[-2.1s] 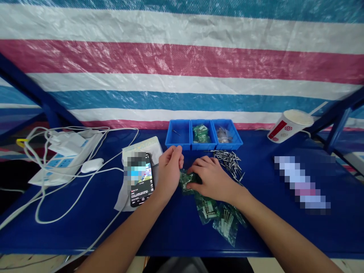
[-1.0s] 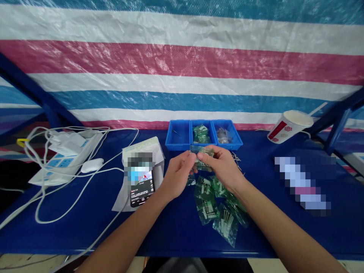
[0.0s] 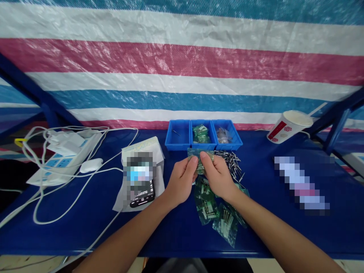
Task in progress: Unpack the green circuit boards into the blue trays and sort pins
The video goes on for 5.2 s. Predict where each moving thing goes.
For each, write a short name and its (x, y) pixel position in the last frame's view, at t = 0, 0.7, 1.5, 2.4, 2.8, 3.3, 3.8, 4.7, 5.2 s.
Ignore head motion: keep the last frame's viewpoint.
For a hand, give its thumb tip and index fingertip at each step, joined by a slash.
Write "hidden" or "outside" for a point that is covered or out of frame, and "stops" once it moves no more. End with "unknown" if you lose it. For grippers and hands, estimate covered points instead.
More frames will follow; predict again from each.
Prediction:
green circuit board bag: (200, 159) (199, 158) (208, 151) (201, 132) stops
green circuit board bag: (192, 181) (192, 181) (192, 181) hidden hidden (191, 178) (191, 158) (196, 155) (195, 156)
left hand: (198, 155)/(193, 174) (196, 153)/(191, 171) (192, 150)/(193, 168) (201, 162)/(196, 171) (190, 172)/(192, 167) (187, 183)/(193, 170) (192, 156)/(186, 145) (194, 153)/(193, 167) (197, 153)/(193, 170)
right hand: (201, 152)/(207, 174) (204, 150)/(205, 170) (213, 145)/(217, 149) (199, 146)/(199, 138) (195, 150)/(196, 142) (196, 161)/(195, 150) (195, 156)/(194, 156) (195, 151)/(203, 171) (198, 149)/(205, 169)

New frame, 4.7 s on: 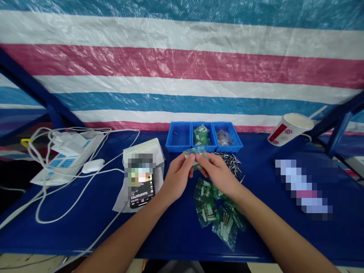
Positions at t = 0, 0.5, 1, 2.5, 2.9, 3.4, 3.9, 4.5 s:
green circuit board bag: (196, 157) (194, 157) (193, 156) (197, 165) (197, 158) (202, 133) stops
left hand: (194, 155)/(193, 169) (196, 155)/(192, 172) (195, 158)/(193, 168) (196, 158)/(192, 175) (189, 151)/(186, 170) (190, 154)/(185, 170) (191, 155)/(185, 170) (200, 166)/(196, 173)
right hand: (195, 153)/(203, 172) (197, 151)/(204, 171) (199, 151)/(206, 170) (197, 156)/(200, 173) (201, 153)/(209, 163) (205, 131)/(210, 137) (203, 132)/(199, 131) (203, 150)/(208, 158)

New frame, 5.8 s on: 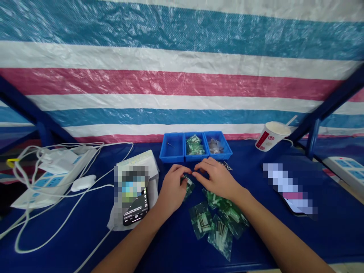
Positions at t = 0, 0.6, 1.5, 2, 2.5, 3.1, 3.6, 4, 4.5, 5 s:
green circuit board bag: (188, 184) (191, 164) (190, 171) (190, 175) (194, 164) (191, 142) (194, 145) stops
green circuit board bag: (213, 199) (213, 199) (213, 199) (213, 199) (213, 199) (213, 199) (213, 199) (212, 194) (191, 171) (196, 173)
left hand: (183, 179)/(192, 175) (189, 168)/(187, 161) (190, 167)/(191, 186) (191, 168)/(189, 187) (180, 162)/(185, 166) (186, 166)/(193, 175) (200, 181)/(199, 184) (206, 189)/(203, 195) (186, 167)/(186, 176) (195, 172)/(192, 184)
right hand: (194, 174)/(195, 173) (197, 163)/(199, 167) (192, 168)/(197, 186) (192, 171)/(194, 186) (200, 157)/(203, 166) (185, 150)/(192, 146) (196, 149)/(196, 148) (206, 156)/(205, 159) (198, 160)/(200, 172) (193, 166)/(203, 176)

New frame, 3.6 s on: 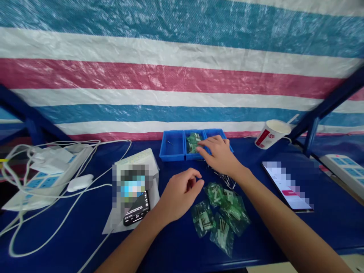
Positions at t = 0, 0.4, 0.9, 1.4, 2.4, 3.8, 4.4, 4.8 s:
green circuit board bag: (215, 194) (214, 194) (194, 172) (199, 173) (204, 179) stops
left hand: (202, 181)/(201, 183) (207, 188)/(204, 194) (188, 167)/(188, 176) (197, 171)/(194, 184) (203, 180)/(199, 187) (196, 173)/(194, 188) (198, 174)/(193, 190) (198, 175)/(191, 191)
right hand: (197, 148)/(197, 146) (207, 155)/(206, 158) (200, 160)/(201, 171) (196, 166)/(205, 175) (203, 179)/(202, 182) (200, 168)/(206, 186) stops

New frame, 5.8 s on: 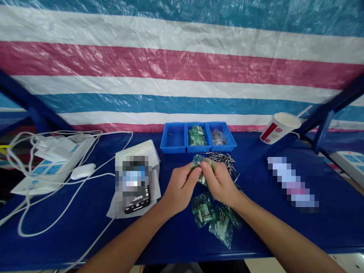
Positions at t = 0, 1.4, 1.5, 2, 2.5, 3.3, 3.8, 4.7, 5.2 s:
green circuit board bag: (202, 168) (203, 167) (203, 167) (198, 169) (203, 157) (195, 136) stops
green circuit board bag: (202, 210) (202, 210) (202, 210) (202, 210) (202, 210) (202, 208) (196, 190) (197, 171) (198, 165)
left hand: (200, 167)/(196, 182) (198, 166)/(193, 183) (198, 166)/(192, 183) (197, 166)/(191, 182) (187, 160)/(183, 182) (206, 213)/(196, 196) (199, 190)/(198, 179) (193, 163)/(189, 158) (199, 165)/(197, 181)
right hand: (201, 164)/(209, 178) (198, 168)/(206, 179) (198, 168)/(206, 180) (201, 161)/(201, 171) (207, 151)/(214, 157) (212, 142)/(209, 149) (208, 147)/(216, 161) (195, 168)/(206, 173) (199, 159)/(205, 172)

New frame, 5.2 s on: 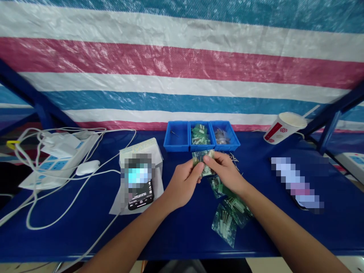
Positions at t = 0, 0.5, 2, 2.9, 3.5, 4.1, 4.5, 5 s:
right hand: (203, 157)/(209, 170) (202, 160)/(202, 178) (202, 157)/(207, 171) (202, 159)/(205, 177) (203, 163)/(211, 180) (203, 163)/(209, 181) (203, 162)/(198, 182) (205, 163)/(209, 183)

